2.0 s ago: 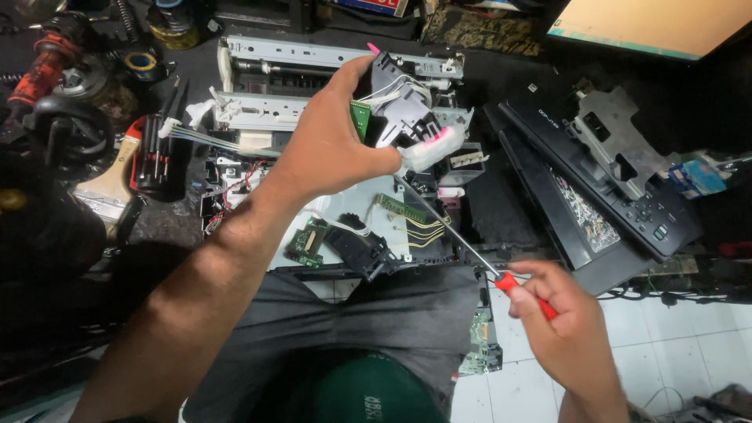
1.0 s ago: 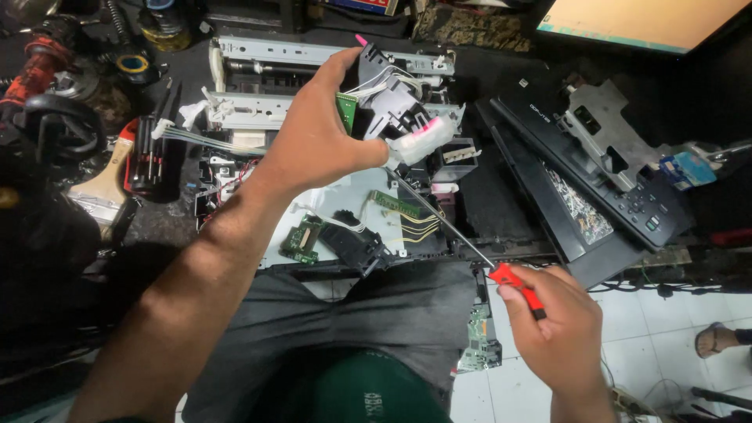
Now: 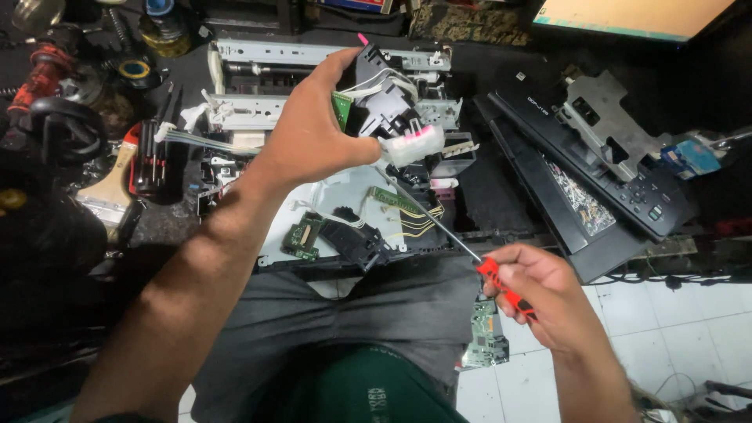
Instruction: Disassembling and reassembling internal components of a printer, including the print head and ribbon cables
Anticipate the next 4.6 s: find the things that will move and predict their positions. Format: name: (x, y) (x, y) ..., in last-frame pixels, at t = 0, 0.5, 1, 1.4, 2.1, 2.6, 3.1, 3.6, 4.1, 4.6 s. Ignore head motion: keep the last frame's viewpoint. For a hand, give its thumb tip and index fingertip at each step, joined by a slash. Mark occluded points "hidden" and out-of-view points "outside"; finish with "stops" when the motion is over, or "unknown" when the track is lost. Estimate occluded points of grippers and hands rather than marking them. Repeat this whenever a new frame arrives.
red-handled screwdriver: (486, 266) (478, 278) (486, 273) (485, 272) (487, 269) (483, 266) (462, 265) (456, 271) (465, 265) (469, 257)
black print head assembly with green board and white ink dampers: (385, 108) (385, 106) (390, 110) (386, 108) (389, 116) (379, 105) (357, 111) (362, 119) stops
left hand: (374, 145)/(364, 53) (379, 139)/(365, 52) (372, 168)/(361, 49) (366, 157)/(364, 47) (372, 164)/(359, 61) (370, 151)/(354, 66) (354, 160)/(320, 65) (352, 166)/(335, 77) stops
right hand: (502, 269)/(491, 264) (484, 294)/(488, 271) (492, 286)/(492, 267) (484, 285)/(492, 268) (487, 293)/(499, 275) (491, 278)/(495, 263) (469, 277)/(471, 261) (467, 280)/(459, 274) (472, 273)/(475, 260) (483, 258)/(472, 262)

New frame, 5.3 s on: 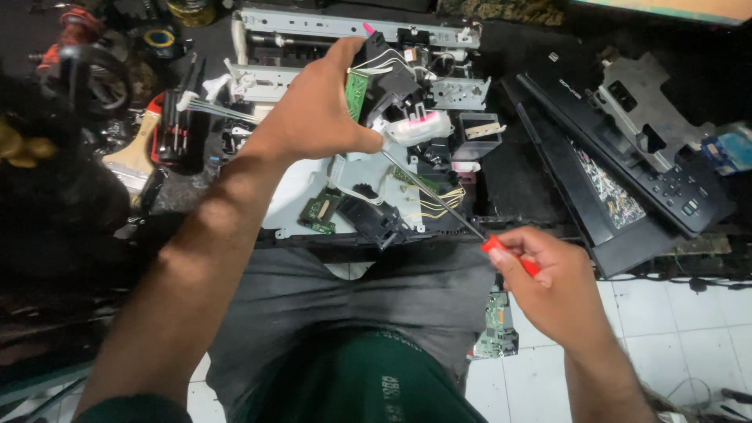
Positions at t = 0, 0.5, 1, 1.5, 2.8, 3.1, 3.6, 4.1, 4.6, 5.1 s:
red-handled screwdriver: (490, 243) (493, 246) (491, 248) (495, 243) (538, 178) (502, 189) stops
black print head assembly with green board and white ink dampers: (394, 92) (395, 88) (396, 89) (400, 92) (397, 83) (395, 79) (392, 76) (380, 67) stops
left hand: (378, 139)/(362, 42) (378, 140)/(362, 39) (378, 142)/(362, 39) (383, 143)/(366, 42) (390, 126)/(361, 40) (394, 115)/(366, 35) (400, 106)/(364, 41) (392, 94)/(349, 45) (399, 90)/(348, 43) (390, 87)/(341, 44)
right hand: (496, 254)/(489, 253) (492, 255)/(503, 259) (474, 273)/(503, 258) (495, 239)/(492, 252) (515, 192)/(533, 182) (524, 184)/(538, 174) (433, 145)/(439, 140) (426, 137)/(426, 132) (421, 141)/(426, 140) (416, 143)/(431, 142)

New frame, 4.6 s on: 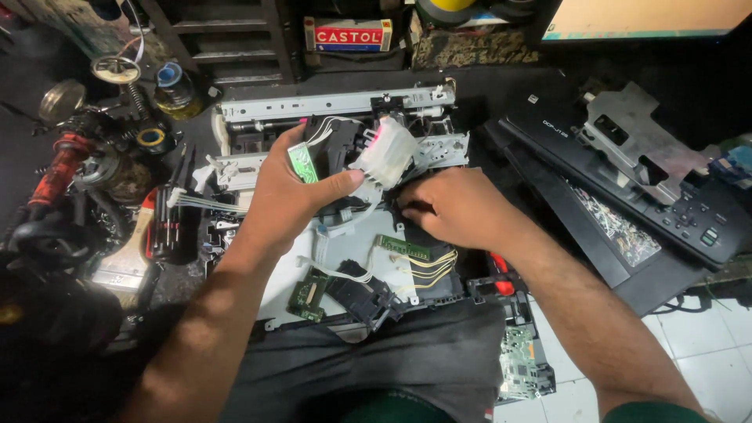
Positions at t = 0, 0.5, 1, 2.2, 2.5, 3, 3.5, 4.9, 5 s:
black print head assembly with green board and white ink dampers: (349, 153) (349, 156) (338, 153) (333, 148) stops
left hand: (364, 182)/(315, 134) (356, 178)/(309, 135) (346, 169)/(303, 141) (343, 180)/(310, 149) (350, 174)/(316, 144) (345, 176)/(308, 144) (349, 175)/(311, 141) (340, 175)/(307, 148) (345, 173)/(315, 146)
right hand: (401, 214)/(408, 210) (397, 214)/(414, 210) (414, 193)/(407, 186) (339, 200)/(344, 197) (336, 194)/(339, 195) (350, 196)/(340, 195) (351, 196)/(344, 196) (353, 213)/(345, 199) (368, 232)/(367, 202)

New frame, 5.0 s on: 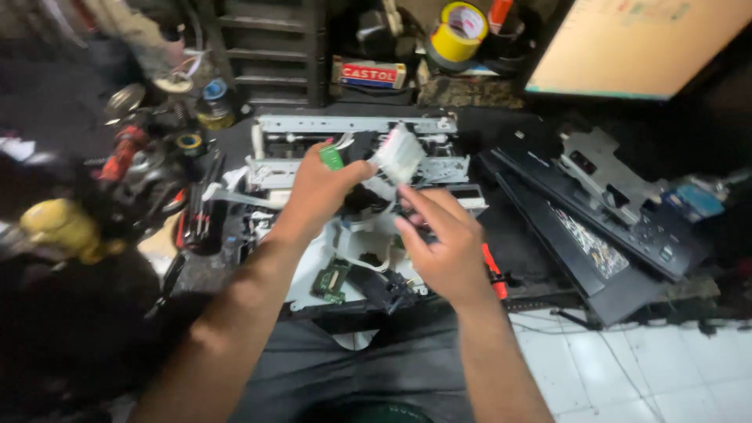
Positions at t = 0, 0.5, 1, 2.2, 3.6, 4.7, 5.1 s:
red-handled screwdriver: (485, 249) (485, 249) (520, 257) (498, 296) (482, 279) (504, 290) (495, 267)
black print head assembly with green board and white ink dampers: (367, 150) (369, 158) (374, 161) (386, 167) (380, 163) (374, 159) (370, 160)
left hand: (377, 171)/(347, 152) (379, 178)/(347, 150) (375, 185)/(345, 146) (384, 188)/(353, 132) (377, 171)/(340, 126) (355, 142)/(325, 128) (469, 290)/(471, 263)
right hand: (398, 215)/(401, 190) (527, 292)/(519, 258) (525, 274)/(533, 257) (507, 312)/(515, 292) (454, 283)/(474, 279) (468, 280)/(492, 275) (460, 258)/(480, 251)

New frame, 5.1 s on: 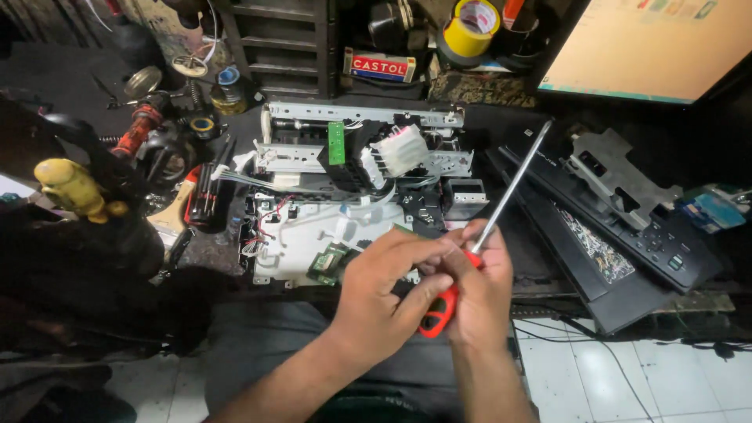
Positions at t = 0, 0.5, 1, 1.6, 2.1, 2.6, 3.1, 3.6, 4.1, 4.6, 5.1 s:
red-handled screwdriver: (474, 253) (529, 224) (449, 285) (454, 289) (451, 287) (454, 285) (477, 284) (484, 271) (480, 271) stops
left hand: (446, 274)/(448, 245) (391, 209)/(396, 212) (344, 171)/(354, 171) (343, 169)/(351, 169) (352, 170)/(366, 164) (359, 171)/(376, 163) (303, 158)/(315, 146) (370, 167)/(270, 118) (386, 174)/(289, 118) (372, 182)/(319, 103) (381, 185)/(325, 99)
right hand: (444, 245)/(466, 239) (538, 206)/(513, 204) (452, 310)/(449, 277) (455, 310)/(454, 278) (452, 306)/(453, 279) (453, 304)/(457, 276) (474, 304)/(481, 274) (486, 291)/(490, 261) (483, 290)/(484, 261) stops

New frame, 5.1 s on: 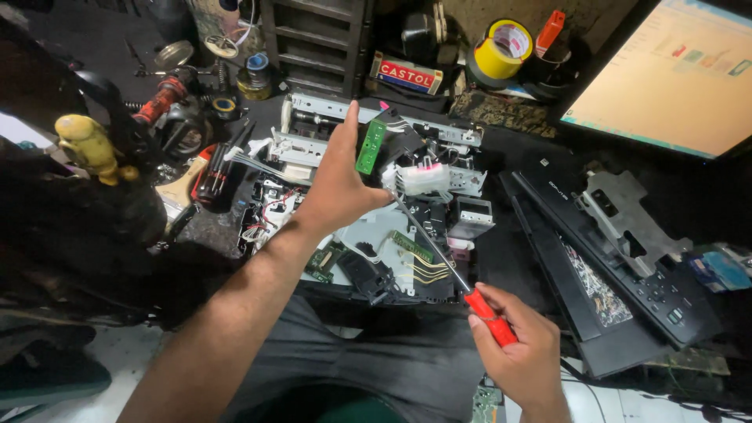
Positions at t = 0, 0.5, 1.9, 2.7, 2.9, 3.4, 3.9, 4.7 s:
left hand: (393, 194)/(351, 101) (392, 194)/(359, 98) (393, 205)/(374, 101) (381, 198)/(364, 101) (380, 201)/(368, 104) (385, 208)/(373, 109) (383, 208)/(367, 106) (378, 210)/(376, 109)
right hand: (474, 317)/(479, 287) (481, 311)/(484, 281) (508, 308)/(497, 316) (477, 305)/(488, 290) (483, 311)/(468, 301) (491, 304)/(477, 330) (483, 309)/(472, 297) (474, 307)/(466, 323)

